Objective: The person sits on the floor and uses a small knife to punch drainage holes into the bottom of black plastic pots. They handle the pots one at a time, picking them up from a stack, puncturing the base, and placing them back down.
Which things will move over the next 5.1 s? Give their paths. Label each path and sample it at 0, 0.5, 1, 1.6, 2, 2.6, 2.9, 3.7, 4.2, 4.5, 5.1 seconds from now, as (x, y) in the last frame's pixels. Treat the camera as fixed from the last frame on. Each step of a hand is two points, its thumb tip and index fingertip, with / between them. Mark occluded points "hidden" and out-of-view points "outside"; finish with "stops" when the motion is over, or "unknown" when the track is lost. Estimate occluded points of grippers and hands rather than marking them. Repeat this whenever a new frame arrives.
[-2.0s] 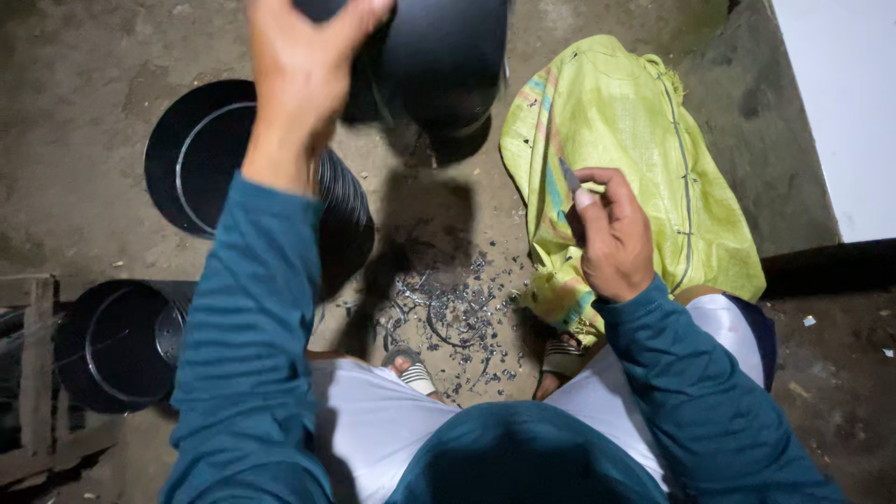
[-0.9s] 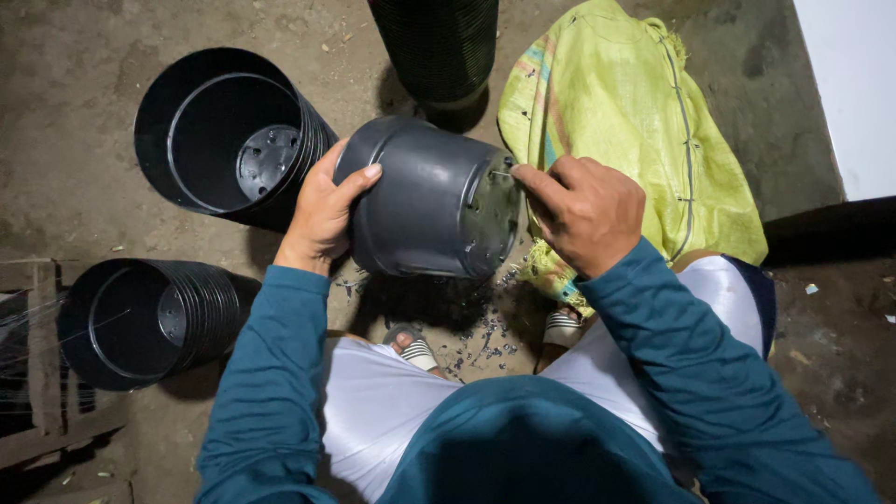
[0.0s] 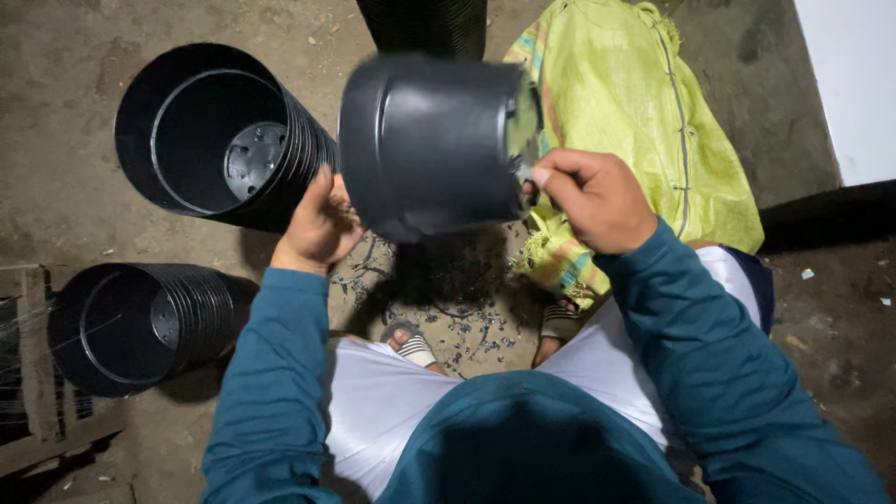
small knife: (528, 172) (516, 186) (524, 211) (525, 182) (513, 193) (552, 147) (529, 147) (515, 184) (517, 201) (515, 186) (526, 188)
black plastic pot: (437, 146) (426, 147) (417, 113) (412, 115) (415, 119) (428, 138) (436, 159) (430, 148) (457, 179) (440, 165) (410, 92)
left hand: (342, 180)/(394, 170) (385, 187)/(388, 151) (394, 196)/(392, 174) (391, 193)/(390, 164) (392, 190)/(394, 171) (359, 173)/(372, 140) (364, 170)/(382, 149) (380, 192)/(383, 167) (363, 162)/(402, 161) (394, 186)/(401, 164) (408, 198)/(404, 171)
right hand: (536, 177)/(529, 192) (523, 189)/(528, 197) (523, 193)/(523, 218) (538, 188)/(535, 198) (522, 202)/(522, 198) (558, 162)/(554, 152) (543, 160)/(541, 143) (531, 180)/(512, 197) (532, 198)/(526, 200) (530, 194)/(530, 184) (536, 181)/(516, 205)

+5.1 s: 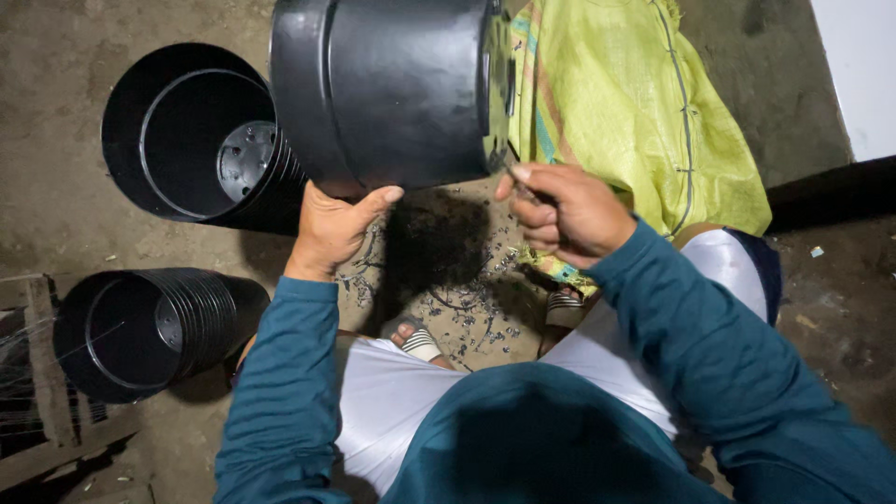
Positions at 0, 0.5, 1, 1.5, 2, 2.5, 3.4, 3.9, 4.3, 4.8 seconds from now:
small knife: (517, 179) (513, 163) (502, 174) (536, 151) (550, 161) (582, 140) (501, 161) (499, 194) stops
black plastic pot: (392, 87) (398, 122) (385, 111) (383, 110) (413, 132) (406, 128) (416, 155) (409, 146) (407, 131) (410, 157)
left hand: (396, 196)/(391, 169) (355, 183)/(352, 130) (356, 186)/(345, 140) (357, 182)/(347, 137) (353, 190)/(354, 143) (351, 185)/(351, 138) (360, 186)/(369, 148) (376, 192)/(376, 168) (372, 198)/(370, 166) (370, 206)/(371, 168)
right hand: (527, 172)/(507, 198) (522, 166)/(525, 167) (513, 180)/(505, 200) (511, 171)/(515, 157) (523, 185)/(526, 190) (546, 161)/(545, 174) (519, 168)/(511, 152) (505, 191)/(494, 203) (508, 203)/(491, 224) (512, 198)/(503, 224)

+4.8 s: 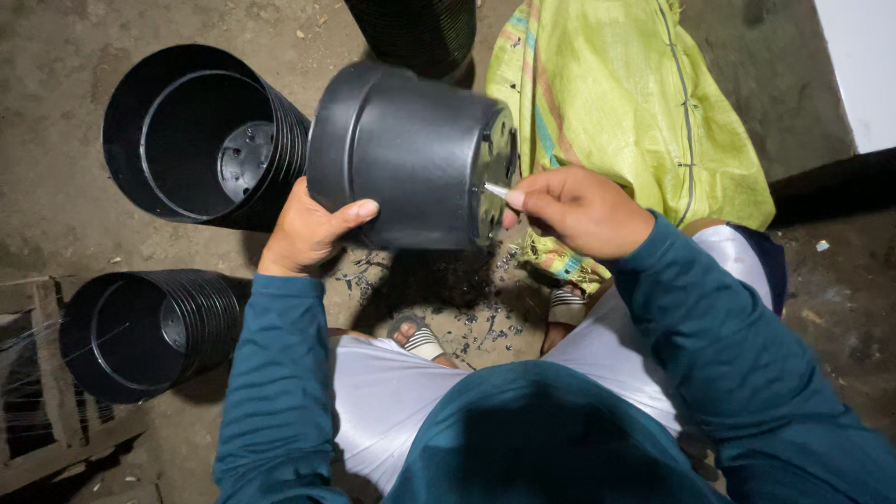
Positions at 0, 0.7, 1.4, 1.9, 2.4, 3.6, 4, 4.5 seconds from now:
small knife: (504, 193) (496, 193) (533, 151) (509, 159) (493, 166) (513, 187) (531, 144) (585, 111)
black plastic pot: (409, 158) (419, 179) (417, 178) (418, 187) (414, 201) (409, 123) (413, 135) (412, 163)
left hand: (370, 208)/(370, 169) (380, 197)/(386, 179) (338, 177)/(356, 154) (341, 182)/(361, 162) (356, 191)/(371, 170) (388, 216)/(391, 197) (388, 211)/(388, 192) (357, 200)/(367, 169)
right hand: (512, 197)/(504, 224) (528, 203)/(506, 177) (539, 164)/(541, 145) (532, 173)/(518, 148) (533, 173)/(501, 150) (517, 170)/(511, 201) (503, 162)/(509, 153) (558, 124)/(559, 133)

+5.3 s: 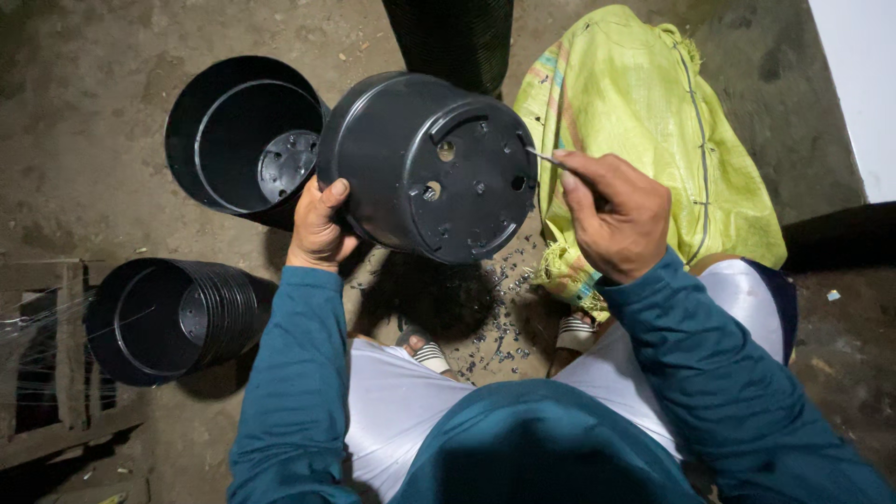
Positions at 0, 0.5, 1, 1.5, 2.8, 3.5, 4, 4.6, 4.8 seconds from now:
small knife: (556, 162) (541, 166) (533, 162) (529, 206) (527, 192) (542, 186) (527, 193) (579, 164) (552, 168)
black plastic pot: (424, 167) (433, 174) (442, 183) (427, 211) (459, 172) (443, 136) (446, 147) (436, 145) (443, 148)
left hand: (340, 183)/(364, 153) (357, 184)/(376, 162) (371, 193)/(388, 173) (366, 194)/(381, 183) (411, 194)/(414, 171) (408, 191)/(408, 177) (409, 193)/(408, 175) (377, 172)/(378, 148) (387, 174)/(388, 149)
right hand: (568, 176)/(565, 158) (564, 183)/(556, 159) (557, 184)/(544, 158) (544, 212)/(544, 204) (540, 200)/(538, 216) (555, 193)/(541, 210) (539, 198)/(527, 210) (555, 180)/(567, 164) (529, 187)/(533, 164)

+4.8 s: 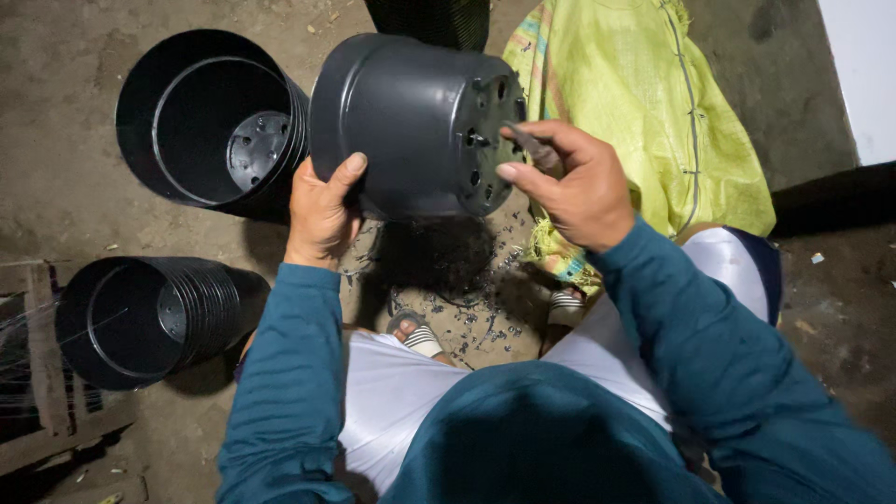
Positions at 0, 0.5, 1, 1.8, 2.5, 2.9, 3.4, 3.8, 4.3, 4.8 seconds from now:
small knife: (532, 146) (623, 102) (588, 110) (616, 107) (588, 106) (556, 172) (591, 123) (558, 130) (510, 190) (491, 210)
black plastic pot: (416, 129) (405, 115) (411, 101) (162, 87) (105, 246) stops
black plastic pot: hidden hidden hidden hidden (417, 7) (368, 11) (321, 42) (436, 228) (433, 237) (426, 238)
left hand: (359, 159)/(359, 133) (334, 141)/(346, 117) (327, 120)/(349, 98) (306, 44)/(270, 33) (413, 66)/(392, 34) (402, 39)/(398, 42) (238, 22)/(232, 34) (349, 202)/(369, 202) (351, 207)/(364, 214) (358, 208)/(367, 208)
right hand: (508, 167)/(512, 143) (590, 105)/(596, 125) (586, 124)/(581, 123) (625, 116)/(627, 115) (597, 119)/(593, 118) (561, 181)/(566, 174) (599, 139)/(600, 129) (568, 145)/(570, 132) (521, 197)/(518, 186) (520, 229)/(503, 213)

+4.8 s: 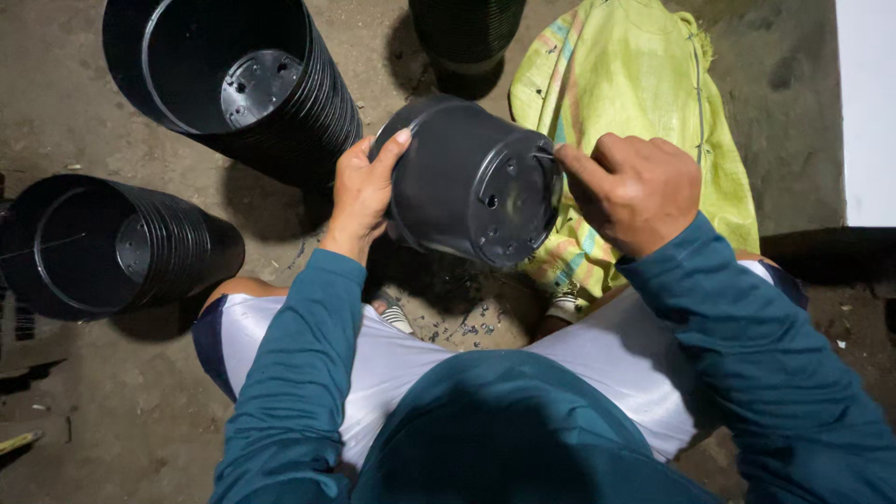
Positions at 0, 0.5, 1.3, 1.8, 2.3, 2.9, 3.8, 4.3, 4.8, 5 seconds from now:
small knife: (550, 154) (543, 179) (564, 183) (573, 152) (561, 163) (631, 130) (567, 166) (566, 167) (568, 176) (570, 175)
black plastic pot: (466, 179) (462, 205) (479, 136) (470, 139) (469, 150) (454, 133) (458, 165) (466, 136) (496, 179) (496, 189)
left hand: (403, 136)/(408, 140) (406, 141)/(410, 148) (416, 151)/(404, 157) (407, 141)/(390, 162) (412, 134)/(396, 146) (350, 115)/(361, 142) (382, 126)/(382, 139) (388, 138)/(384, 153) (433, 162)/(445, 160) (445, 172)/(449, 159)
right hand: (574, 178)/(563, 158) (562, 200)/(559, 181) (568, 164)/(555, 185) (591, 163)/(586, 175) (573, 181)/(575, 178) (627, 140)/(634, 139) (588, 183)/(584, 171) (583, 169)/(568, 190) (580, 181)/(584, 181) (593, 187)/(591, 171)

